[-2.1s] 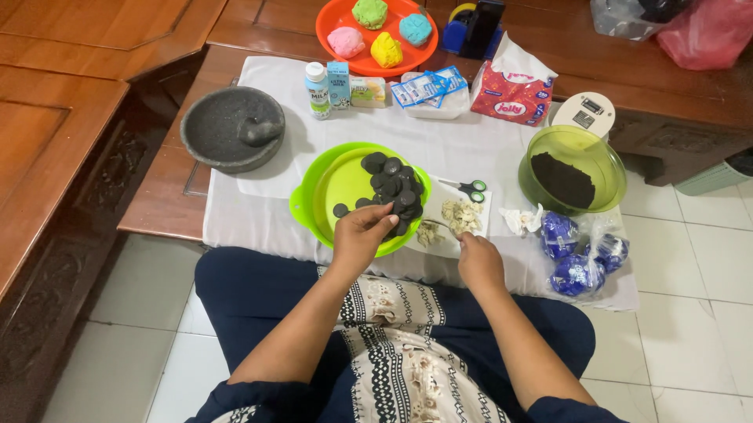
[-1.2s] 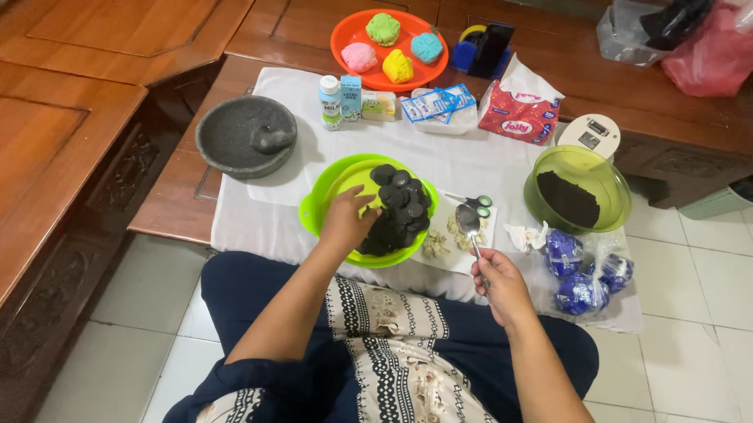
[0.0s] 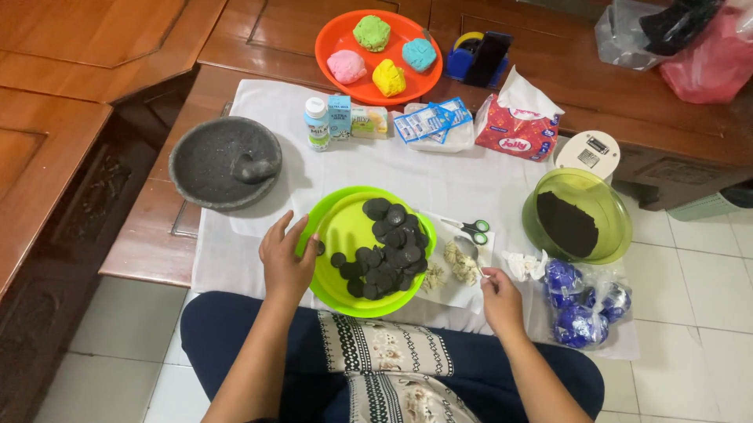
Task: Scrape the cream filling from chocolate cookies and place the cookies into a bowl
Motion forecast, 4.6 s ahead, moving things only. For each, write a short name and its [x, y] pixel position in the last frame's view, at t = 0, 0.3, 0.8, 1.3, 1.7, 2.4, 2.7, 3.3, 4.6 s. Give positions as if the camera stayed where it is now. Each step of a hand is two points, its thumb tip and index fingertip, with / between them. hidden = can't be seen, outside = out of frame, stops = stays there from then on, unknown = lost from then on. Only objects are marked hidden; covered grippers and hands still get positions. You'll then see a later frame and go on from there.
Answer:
yellow-green plastic plate: [372, 247] [372, 247] [372, 247] [373, 247] [373, 245] [377, 245] [377, 244] [374, 221] [427, 192]
pile of chocolate cookies: [388, 251] [388, 251] [388, 251] [387, 252] [387, 251] [385, 248] [377, 249] [359, 255] [350, 248]
metal spoon: [474, 261] [454, 262] [448, 259] hidden hidden hidden hidden hidden hidden
left hand: [315, 237]/[307, 216] [323, 233]/[315, 212] [339, 237]/[333, 220] [332, 216]/[332, 204] [346, 225]/[341, 212] [351, 222]/[344, 210] [345, 221]/[338, 211] [331, 217]/[328, 211] [289, 223]/[282, 207]
right hand: [484, 283]/[481, 273] [465, 286]/[460, 272] [459, 258]/[458, 251] [426, 219]/[431, 235] [423, 221]/[429, 236] [422, 229]/[421, 229] [421, 225]/[417, 217] [414, 213]/[410, 195] [452, 214]/[450, 215]

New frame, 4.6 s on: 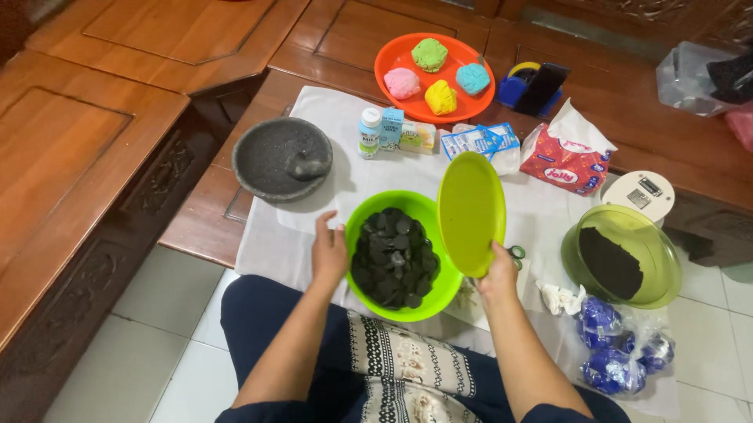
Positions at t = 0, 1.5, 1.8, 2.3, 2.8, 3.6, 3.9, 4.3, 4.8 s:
bright green bowl with handles: [402, 256] [395, 250] [397, 229] [399, 203] stops
yellow-green plastic plate: [471, 214] [395, 248] [397, 227] [404, 202] stops
green-handled scissors: [513, 255] [513, 255] [513, 255] [513, 255] [517, 247] [521, 156] [514, 154] stops
left hand: [340, 227]/[335, 212] [342, 211]/[332, 207] [341, 180]/[332, 175] [381, 233]/[376, 216] [446, 289]/[447, 268] [449, 285]/[452, 266] [445, 285]/[447, 275] [448, 298]/[442, 287] [448, 295]/[440, 284]
right hand: [495, 239]/[492, 239] [448, 246]/[457, 224] [457, 227]/[458, 208] [517, 248]/[517, 232] [528, 261]/[514, 242] [516, 169]/[528, 161] [520, 162]/[522, 156] [519, 312]/[520, 306] [516, 313]/[518, 314]

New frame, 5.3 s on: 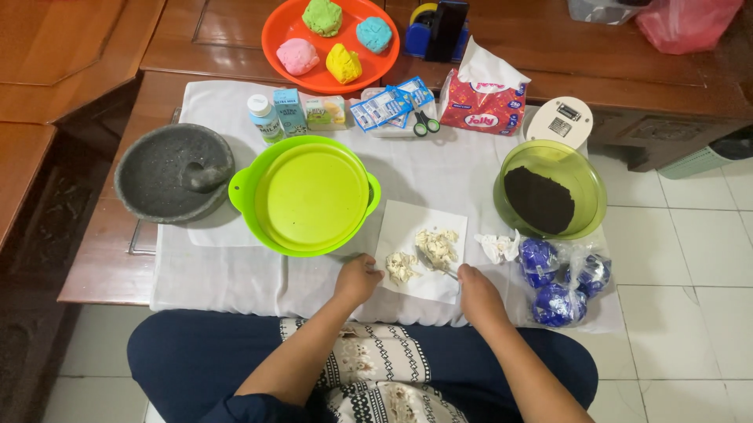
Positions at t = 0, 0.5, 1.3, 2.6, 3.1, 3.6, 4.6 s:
metal spoon: [437, 264] [434, 266] [457, 208] [442, 216] [446, 211] [449, 210] [439, 220]
left hand: [381, 276]/[374, 266] [379, 275]/[373, 269] [373, 278]/[368, 272] [384, 275]/[380, 270] [393, 256]/[377, 253] [392, 271]/[385, 261] [408, 262]/[398, 256]
right hand: [463, 280]/[463, 283] [460, 283]/[460, 285] [464, 229]/[468, 227] [442, 236]/[449, 236] [436, 231]/[449, 231] [441, 237]/[451, 233] [435, 250]/[447, 238]

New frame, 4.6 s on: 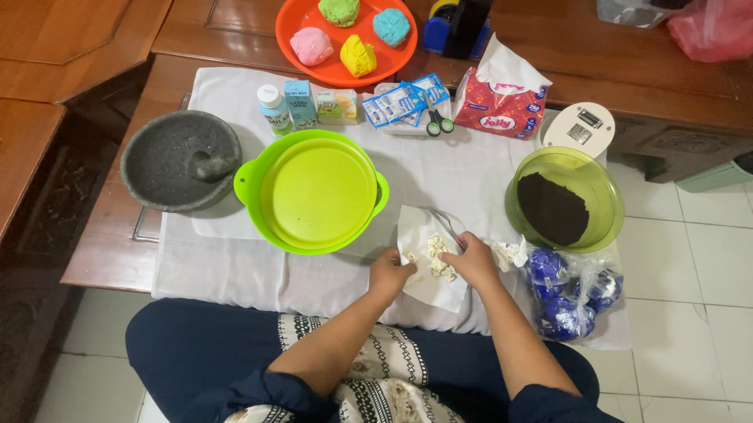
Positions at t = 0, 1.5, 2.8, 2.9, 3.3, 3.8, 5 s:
metal spoon: [448, 227] [346, 156] [330, 206] [319, 212] [326, 212] [348, 222] [348, 222]
white tissue sheet with cream filling: [432, 258] [361, 201] [321, 204] stops
crumpled white tissue: [509, 254] [509, 254] [509, 254] [509, 254] [509, 254] hidden [444, 245]
left hand: [414, 267]/[404, 260] [334, 217]/[322, 209] [287, 235]/[287, 227] [283, 233]/[285, 214] [283, 237]/[287, 212] [361, 247]/[375, 233] [388, 255]/[463, 285]
right hand: [442, 257]/[456, 244] [366, 192]/[386, 169] [372, 216]/[368, 207] [360, 220]/[357, 211] [359, 225]/[353, 216] [495, 258]/[496, 256] [452, 251]/[452, 240]

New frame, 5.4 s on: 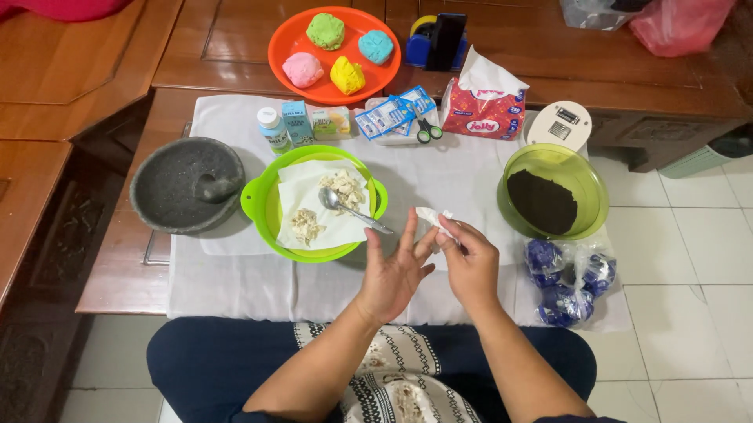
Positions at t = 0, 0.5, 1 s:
crumpled white tissue: [438, 224] [447, 230] [439, 243]
left hand: [360, 226]/[415, 206] [365, 238]/[409, 208] [387, 236]/[427, 225]
right hand: [436, 236]/[440, 218] [457, 232]/[460, 218] [446, 244]/[440, 238]

